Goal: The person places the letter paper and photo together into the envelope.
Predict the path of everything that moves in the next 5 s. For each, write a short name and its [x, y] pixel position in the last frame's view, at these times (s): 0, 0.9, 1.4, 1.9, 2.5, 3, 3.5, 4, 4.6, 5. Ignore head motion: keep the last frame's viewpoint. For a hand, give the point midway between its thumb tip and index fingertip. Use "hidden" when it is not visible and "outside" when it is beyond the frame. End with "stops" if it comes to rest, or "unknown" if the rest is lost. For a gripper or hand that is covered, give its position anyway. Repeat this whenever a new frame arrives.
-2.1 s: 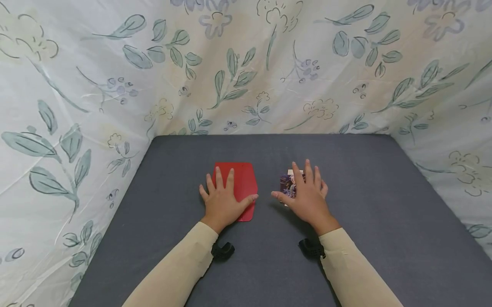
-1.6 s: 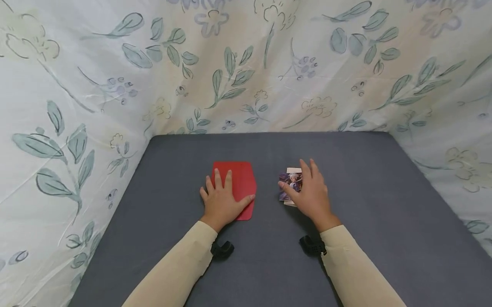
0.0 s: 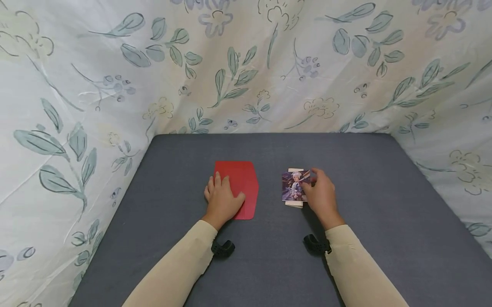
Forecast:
purple illustrated photo: [296, 186] [295, 181] [295, 179] [295, 180] [291, 179] [284, 177] [279, 181] [269, 195] [261, 196] [256, 197]
right hand: [311, 175] [311, 173] [310, 172] [310, 172] [307, 172] [300, 171] [294, 175] [283, 188] [277, 189] [272, 191]

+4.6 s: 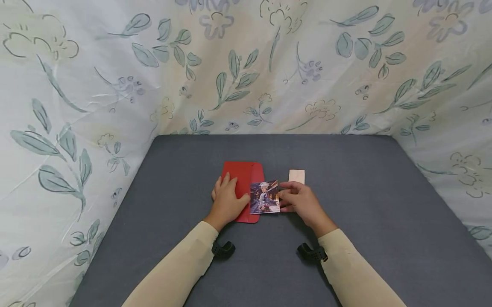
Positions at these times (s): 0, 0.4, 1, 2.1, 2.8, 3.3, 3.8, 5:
purple illustrated photo: [265, 197] [261, 199] [257, 204] [255, 202] [255, 205] [254, 206] stops
right hand: [281, 190] [277, 192] [273, 199] [269, 197] [266, 200] [266, 201] [263, 201] [259, 202]

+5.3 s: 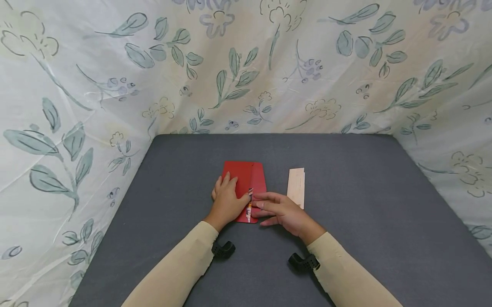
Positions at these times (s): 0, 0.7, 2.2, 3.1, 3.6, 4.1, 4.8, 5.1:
right hand: [257, 201] [256, 198] [265, 191] [281, 182] [289, 180] [298, 178] [305, 179] [305, 179]

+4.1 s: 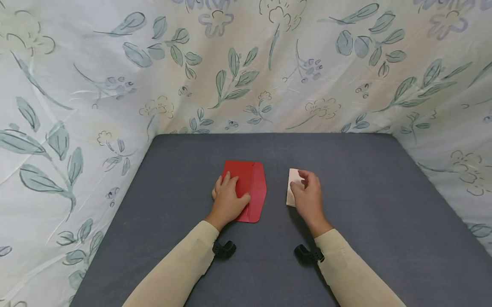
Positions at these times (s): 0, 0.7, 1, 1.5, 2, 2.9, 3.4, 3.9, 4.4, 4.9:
folded cream letter paper: [294, 188] [295, 187] [294, 185] [292, 185] [294, 186] [292, 182] [282, 187] [274, 189] [271, 190] [267, 195]
right hand: [298, 178] [305, 178] [305, 178] [300, 180] [301, 181] [299, 178] [292, 183] [285, 186] [281, 187] [278, 191]

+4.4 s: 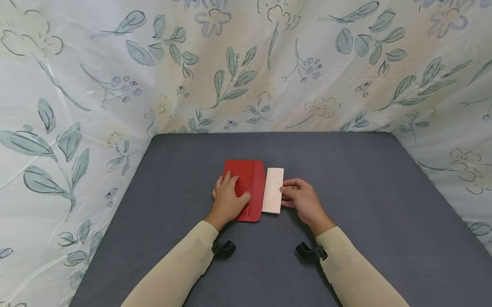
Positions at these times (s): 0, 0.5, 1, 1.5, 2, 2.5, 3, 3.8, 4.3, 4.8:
red envelope: [244, 190] [246, 194] [249, 195] [252, 194] [253, 196] [253, 197] [254, 197] [256, 195] stops
folded cream letter paper: [273, 190] [269, 194] [267, 199] [266, 198] [266, 198] [267, 200] [268, 197] [267, 197] [264, 196] [262, 194]
left hand: [244, 185] [246, 189] [249, 190] [251, 188] [252, 189] [253, 192] [253, 192] [255, 189] stops
right hand: [283, 186] [279, 191] [277, 192] [277, 191] [276, 193] [277, 194] [278, 193] [277, 192] [276, 191] [272, 191]

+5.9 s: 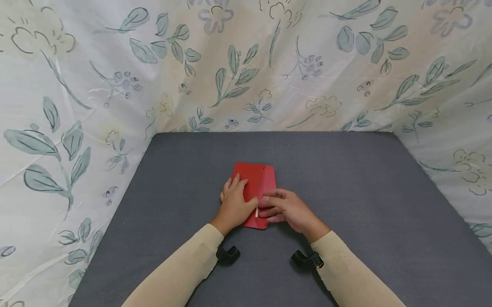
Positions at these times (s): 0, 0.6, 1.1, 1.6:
right hand: [265, 198] [263, 199] [271, 192] [279, 186]

